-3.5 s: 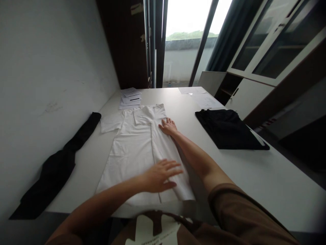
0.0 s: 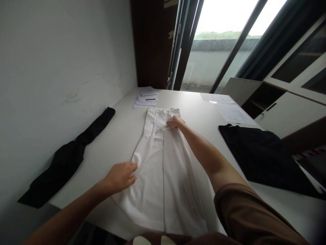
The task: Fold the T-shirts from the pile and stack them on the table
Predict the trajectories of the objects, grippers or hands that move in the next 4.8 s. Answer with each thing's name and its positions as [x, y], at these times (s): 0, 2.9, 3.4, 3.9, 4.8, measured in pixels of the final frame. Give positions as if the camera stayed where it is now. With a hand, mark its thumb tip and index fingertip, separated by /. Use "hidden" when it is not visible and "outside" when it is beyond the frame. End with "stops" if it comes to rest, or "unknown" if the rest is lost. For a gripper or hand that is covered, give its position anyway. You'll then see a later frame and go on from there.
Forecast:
white T-shirt: [160, 157] [156, 149] [155, 141] [155, 137] [161, 146]
left hand: [134, 177]/[133, 176] [176, 185]/[178, 170] [174, 181]/[177, 169] [174, 179]/[177, 168] [176, 190]/[179, 172]
right hand: [168, 122]/[173, 121] [150, 109]/[153, 105] [149, 110]/[152, 108] [154, 107]/[155, 106] [180, 122]/[182, 119]

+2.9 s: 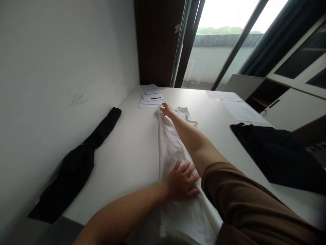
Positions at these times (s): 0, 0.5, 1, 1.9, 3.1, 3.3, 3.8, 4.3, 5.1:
white T-shirt: [175, 153] [174, 148] [174, 145] [178, 151] [183, 159] [183, 158] [186, 162] [192, 171] [195, 171]
left hand: [199, 192]/[198, 175] [198, 188]/[197, 174] [197, 185]/[197, 173] [202, 199]/[201, 178] [221, 231]/[222, 205] [225, 237]/[224, 208] [178, 243]/[187, 222] [159, 238]/[163, 244] [156, 244]/[166, 222]
right hand: [158, 108]/[161, 105] [157, 110]/[160, 108] [162, 106]/[163, 105] [191, 122]/[192, 118] [192, 124]/[187, 120] [181, 128]/[175, 120] [191, 146]/[185, 140] [194, 157]/[189, 147] [238, 238]/[225, 227]

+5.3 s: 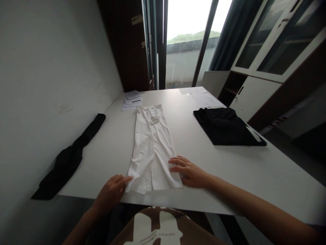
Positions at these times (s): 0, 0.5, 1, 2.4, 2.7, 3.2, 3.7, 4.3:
white T-shirt: [153, 143] [152, 142] [152, 142] [152, 157] [149, 152] [149, 140] [150, 143] [150, 143]
left hand: [123, 187]/[133, 179] [127, 175]/[137, 165] [142, 171]/[152, 161] [129, 134]/[139, 139] [131, 128]/[139, 131] [132, 116]/[139, 119] [140, 122]/[137, 120] [137, 124]/[135, 119]
right hand: [179, 176]/[169, 172] [172, 170]/[165, 168] [172, 149]/[172, 158] unknown

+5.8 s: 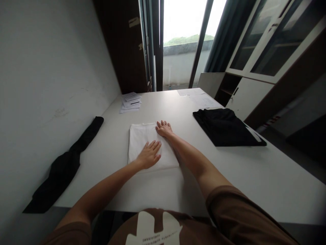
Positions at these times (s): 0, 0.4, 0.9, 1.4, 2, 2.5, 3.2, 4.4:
left hand: [160, 155]/[162, 145] [173, 180]/[181, 168] [156, 149]/[158, 141] [149, 147]/[148, 139] [138, 136]/[136, 130] [146, 132]/[145, 127] [139, 137]/[138, 132] [147, 139]/[146, 131]
right hand: [156, 127]/[158, 122] [156, 127]/[158, 122] [153, 132]/[151, 128] [154, 131]/[154, 126] [154, 138]/[153, 131] [150, 147]/[147, 140] [146, 138]/[146, 131] [155, 132]/[155, 127]

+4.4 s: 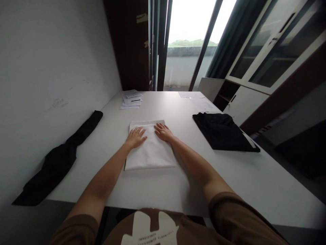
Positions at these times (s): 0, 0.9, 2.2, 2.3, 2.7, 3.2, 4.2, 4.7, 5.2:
white T-shirt: [150, 144] [150, 144] [148, 145] [149, 145] [148, 146] [161, 139] [224, 120] [222, 134] [226, 135]
left hand: [146, 137]/[146, 130] [143, 133]/[143, 128] [134, 138]/[133, 133] [134, 138]/[133, 133] [135, 138]/[133, 133] [134, 138]/[133, 132] [135, 139]/[134, 133] [135, 139]/[135, 134] [105, 134]/[103, 130]
right hand: [155, 132]/[155, 126] [153, 145]/[151, 137] [163, 139]/[164, 136] [162, 138]/[162, 134] [158, 132]/[157, 124] [166, 117]/[161, 108] [236, 100]/[235, 94] [227, 126]/[227, 125] [214, 129]/[216, 126]

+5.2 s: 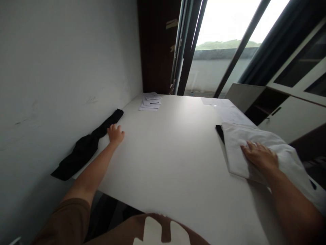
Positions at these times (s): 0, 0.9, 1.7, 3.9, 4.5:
black T-shirt with white logo: [86, 146] [157, 163] [169, 169] [165, 156] [163, 155]
left hand: [123, 131]/[122, 127] [169, 151]/[170, 145] [174, 162]/[176, 157] [148, 121]/[151, 122] [160, 135]/[160, 132]
right hand: [243, 146]/[245, 142] [183, 139]/[181, 136] [170, 133]/[176, 133] [193, 129]/[189, 130] [167, 136]/[171, 128]

